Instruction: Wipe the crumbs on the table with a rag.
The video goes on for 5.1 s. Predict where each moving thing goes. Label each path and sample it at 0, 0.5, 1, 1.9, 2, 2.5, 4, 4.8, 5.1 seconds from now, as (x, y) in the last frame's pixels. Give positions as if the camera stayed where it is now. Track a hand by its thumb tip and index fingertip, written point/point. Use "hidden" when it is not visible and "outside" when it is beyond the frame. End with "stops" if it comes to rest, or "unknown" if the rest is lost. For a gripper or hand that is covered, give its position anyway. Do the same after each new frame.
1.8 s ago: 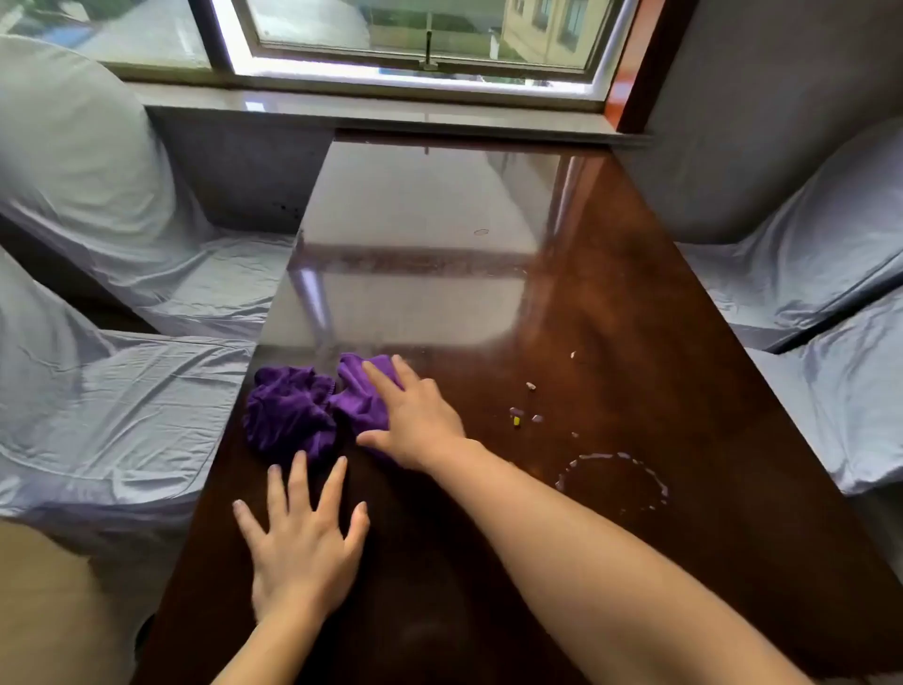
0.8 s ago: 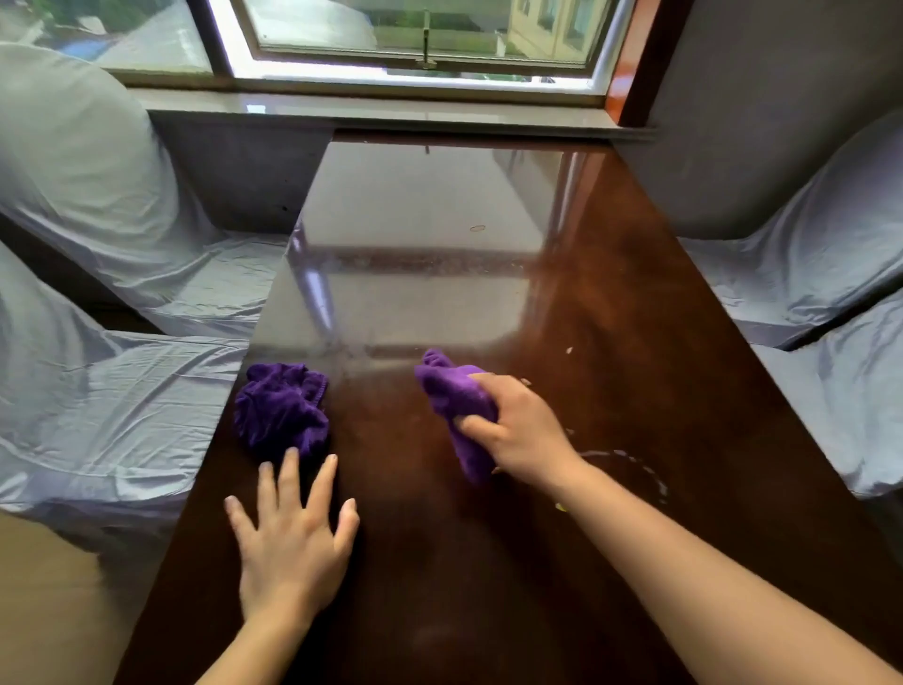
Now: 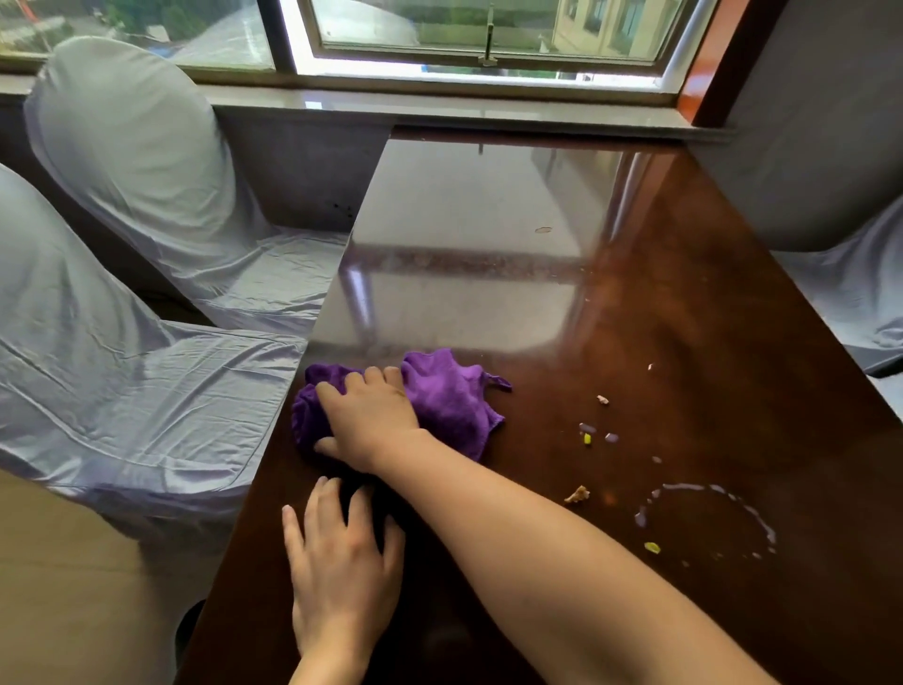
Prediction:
dark purple rag: (322, 405) (648, 377) (685, 376) (634, 419) (601, 448) (815, 498) (872, 558) (531, 478) (547, 545)
food crumbs: (590, 473) (590, 473) (590, 473) (590, 473) (598, 498) (553, 534) (553, 534) (511, 536) (498, 596)
left hand: (387, 527)/(363, 502) (434, 541)/(419, 499) (482, 508)/(450, 462) (476, 513)/(446, 467) (476, 513)/(446, 467) (474, 514)/(445, 465) (459, 507)/(447, 463) (432, 506)/(434, 471) (410, 536)/(415, 485)
right hand: (326, 439)/(335, 386) (661, 361)/(646, 342) (671, 393)/(682, 356) (626, 435)/(617, 412) (604, 468)/(593, 439) (806, 521)/(800, 488) (869, 593)/(870, 562) (538, 488)/(540, 479) (574, 530)/(562, 520)

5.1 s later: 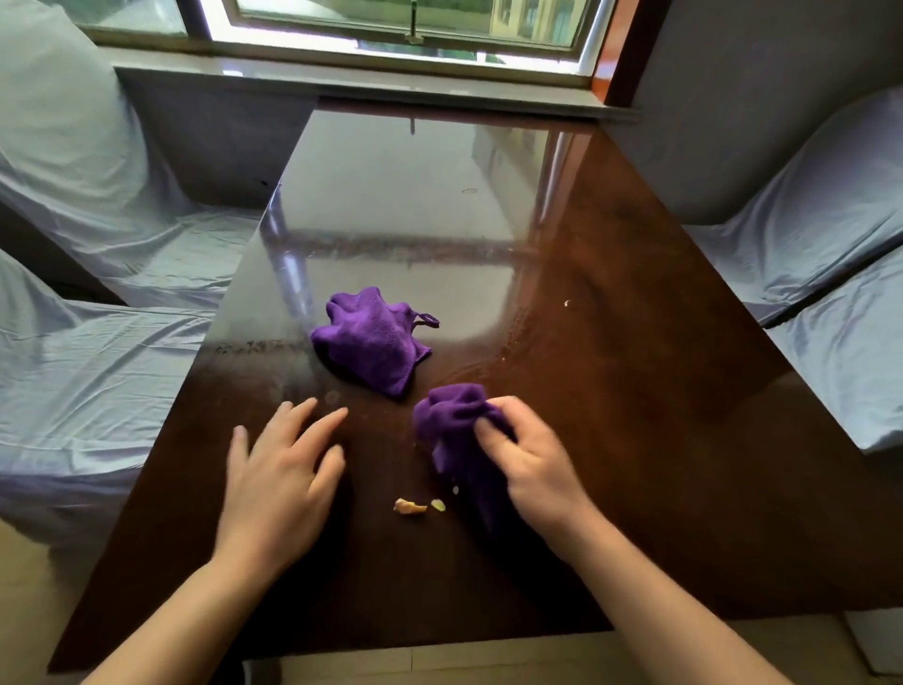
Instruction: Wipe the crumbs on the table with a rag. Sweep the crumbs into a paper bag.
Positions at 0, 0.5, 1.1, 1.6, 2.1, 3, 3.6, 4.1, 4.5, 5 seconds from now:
dark purple rag: (461, 438) (441, 464) (429, 467) (388, 483) (242, 496) (182, 484) (173, 488) (176, 489) (176, 488) (166, 494)
food crumbs: (423, 504) (413, 505) (346, 506) (346, 506) (209, 526) (191, 532) stops
left hand: (331, 450)/(339, 409) (303, 492)/(309, 433) (217, 521)/(246, 470) (153, 539)/(171, 473) (130, 557)/(143, 482) (74, 636)/(87, 592) outside (159, 683)/outside outside (144, 661)/(128, 667)
right hand: (483, 419)/(475, 416) (434, 488)/(456, 462) (434, 478)/(447, 469) (383, 463)/(397, 465) (242, 477)/(256, 475) (160, 498)/(199, 469) (152, 499)/(194, 472) (153, 507)/(194, 474) (151, 507)/(196, 474) (118, 518)/(198, 470)

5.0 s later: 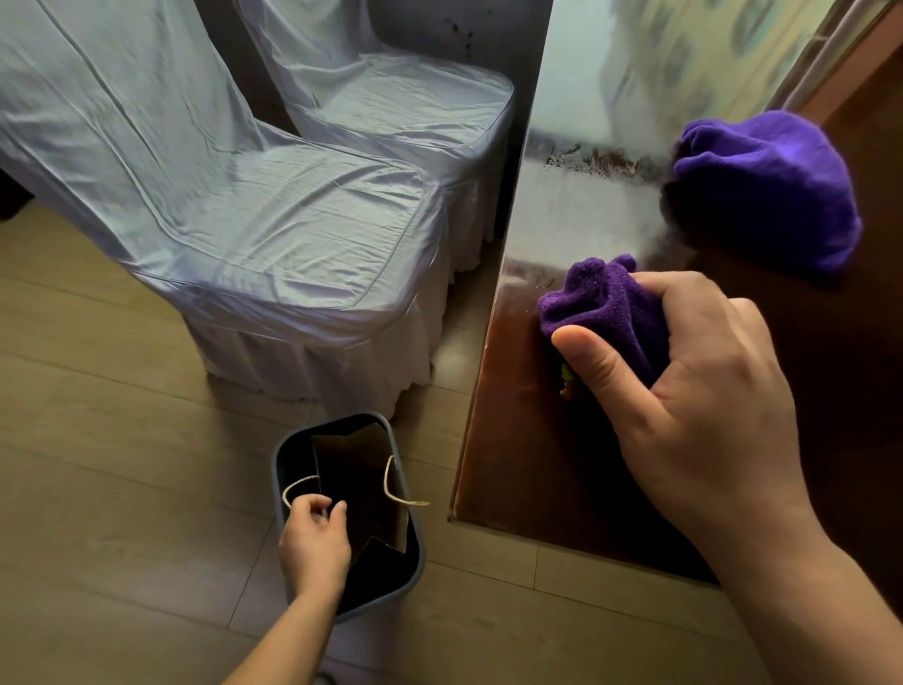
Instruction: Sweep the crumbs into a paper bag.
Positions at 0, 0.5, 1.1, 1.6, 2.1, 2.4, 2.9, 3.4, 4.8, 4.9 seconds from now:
dark purple rag: (607, 314) (603, 315) (668, 300) (625, 341) (604, 631) (854, 395) (626, 491) (473, 500) (409, 360) (401, 360)
brown paper bag: (360, 490) (358, 524) outside hidden hidden hidden hidden outside (343, 515) (344, 513)
left hand: (343, 506)/(331, 508) (329, 526)/(319, 531) (293, 539)/(261, 583) (375, 571)/(332, 626) (383, 599)/(343, 652) (397, 602)/(347, 664) (398, 610)/(358, 673) (349, 584)/(308, 633) (302, 526)/(286, 542) (304, 520)/(294, 536)
right hand: (567, 326)/(619, 296) (564, 330)/(620, 298) (692, 254)/(670, 291) (638, 332)/(636, 336) (623, 558)/(578, 557) outside/(825, 310) (648, 437)/(611, 366) (457, 471)/(444, 398) (386, 320)/(400, 261) (379, 323)/(392, 261)

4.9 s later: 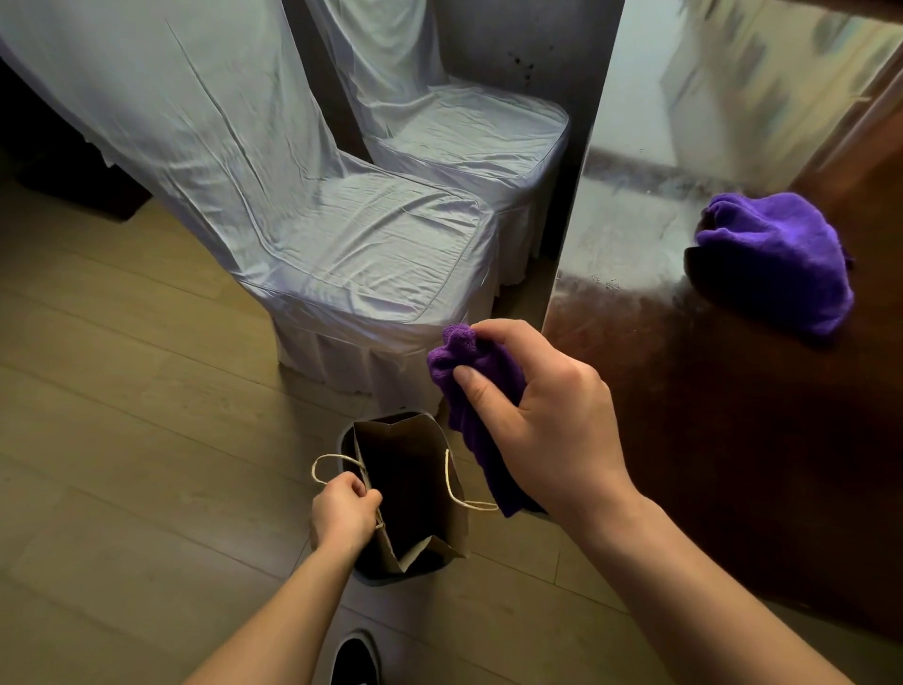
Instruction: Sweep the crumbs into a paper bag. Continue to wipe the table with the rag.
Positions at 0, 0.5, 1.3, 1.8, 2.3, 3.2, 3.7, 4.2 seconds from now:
light purple rag: (775, 263) (775, 263) (775, 263) (775, 263) (775, 263) (775, 263) (731, 302) (839, 301)
dark purple rag: (476, 393) (475, 393) (677, 391) outside outside outside (781, 226) (732, 224)
brown paper bag: (408, 491) (399, 500) (466, 518) (466, 518) hidden hidden hidden hidden
left hand: (373, 494)/(366, 506) (384, 471)/(367, 450) (560, 371)/(525, 297) (826, 388)/(779, 306) (835, 411)/(767, 336) (878, 328)/(889, 214) (736, 371)/(736, 332) (891, 365)/outside
right hand: (463, 368)/(473, 328) (461, 374)/(473, 334) (675, 382)/(694, 332) outside outside outside (774, 201)/(770, 189) outside/(867, 303)

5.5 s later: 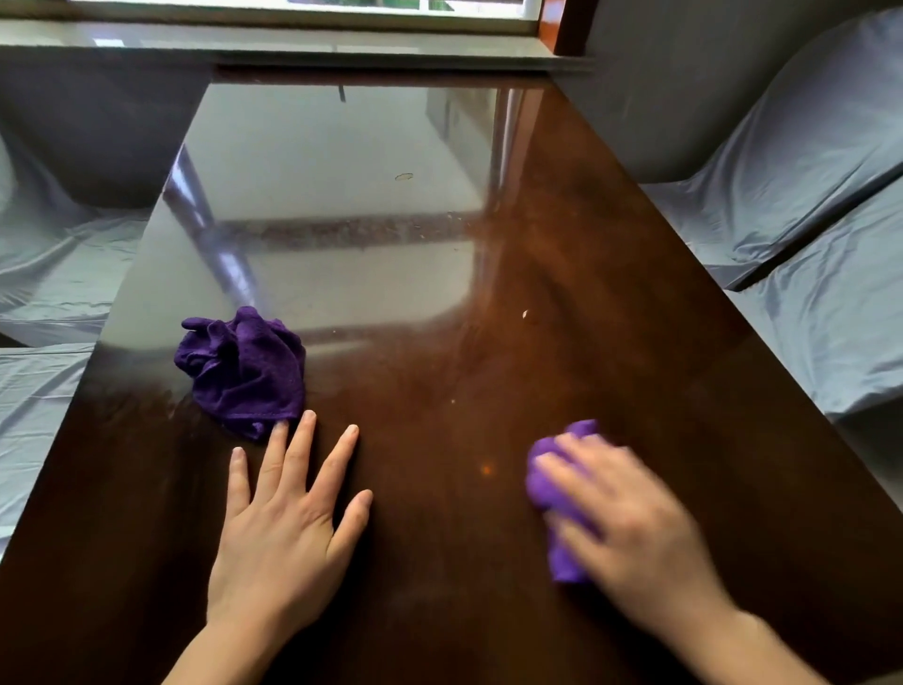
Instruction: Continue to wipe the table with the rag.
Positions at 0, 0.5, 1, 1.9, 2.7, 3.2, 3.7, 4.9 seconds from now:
light purple rag: (562, 487) (518, 480) (521, 293) (451, 412) (378, 320) (531, 356) (574, 446) (367, 561)
left hand: (363, 491)/(347, 424) (415, 453)/(398, 391) (417, 409)/(385, 355) (393, 406)/(375, 358) (301, 418)/(290, 368) (322, 449)/(314, 397) (399, 525)/(391, 456) (211, 585)/(205, 503)
right hand: (577, 498)/(576, 445) (512, 503)/(501, 449) (511, 285)/(509, 274) (447, 437)/(437, 392) (351, 319)/(362, 301) (525, 361)/(531, 328) (573, 462)/(573, 416) (355, 604)/(341, 545)

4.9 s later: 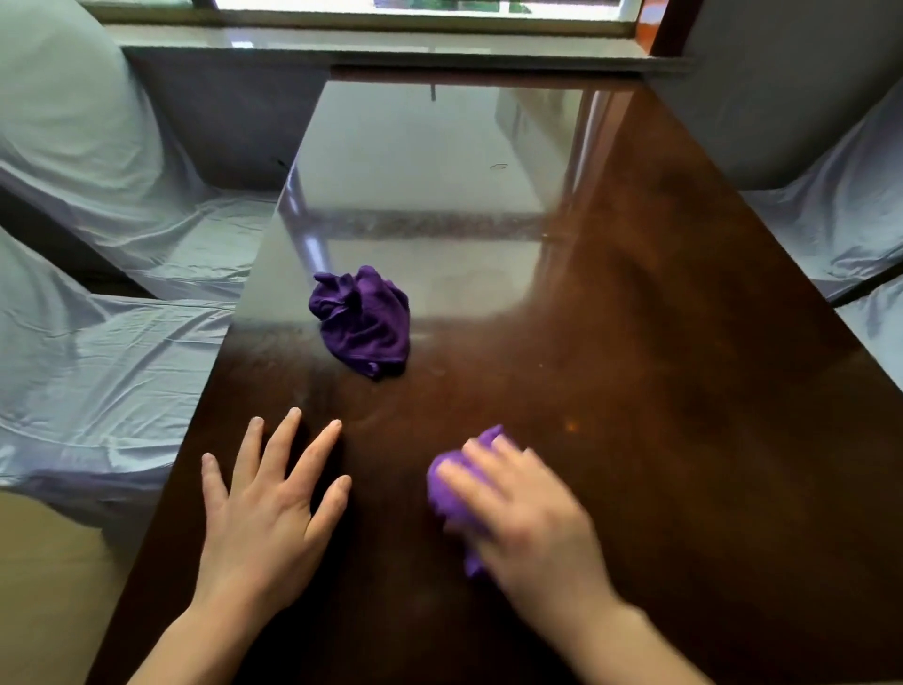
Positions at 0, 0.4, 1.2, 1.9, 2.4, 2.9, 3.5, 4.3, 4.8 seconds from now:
light purple rag: (460, 487) (381, 433) (495, 366) (496, 471) (285, 416) (244, 366) (263, 327) (267, 398) (474, 361)
left hand: (341, 480)/(332, 420) (306, 467)/(303, 413) (294, 465)/(293, 423) (289, 468)/(287, 431) (233, 460)/(242, 432) (236, 459)/(245, 443) (257, 466)/(255, 437) (244, 461)/(241, 422) (293, 470)/(294, 413)
right hand: (453, 517)/(443, 467) (375, 468)/(367, 427) (495, 382)/(496, 341) (457, 518)/(453, 468) (275, 447)/(269, 415) (242, 381)/(246, 350) (259, 343)/(267, 303) (287, 449)/(277, 409) (469, 387)/(483, 347)

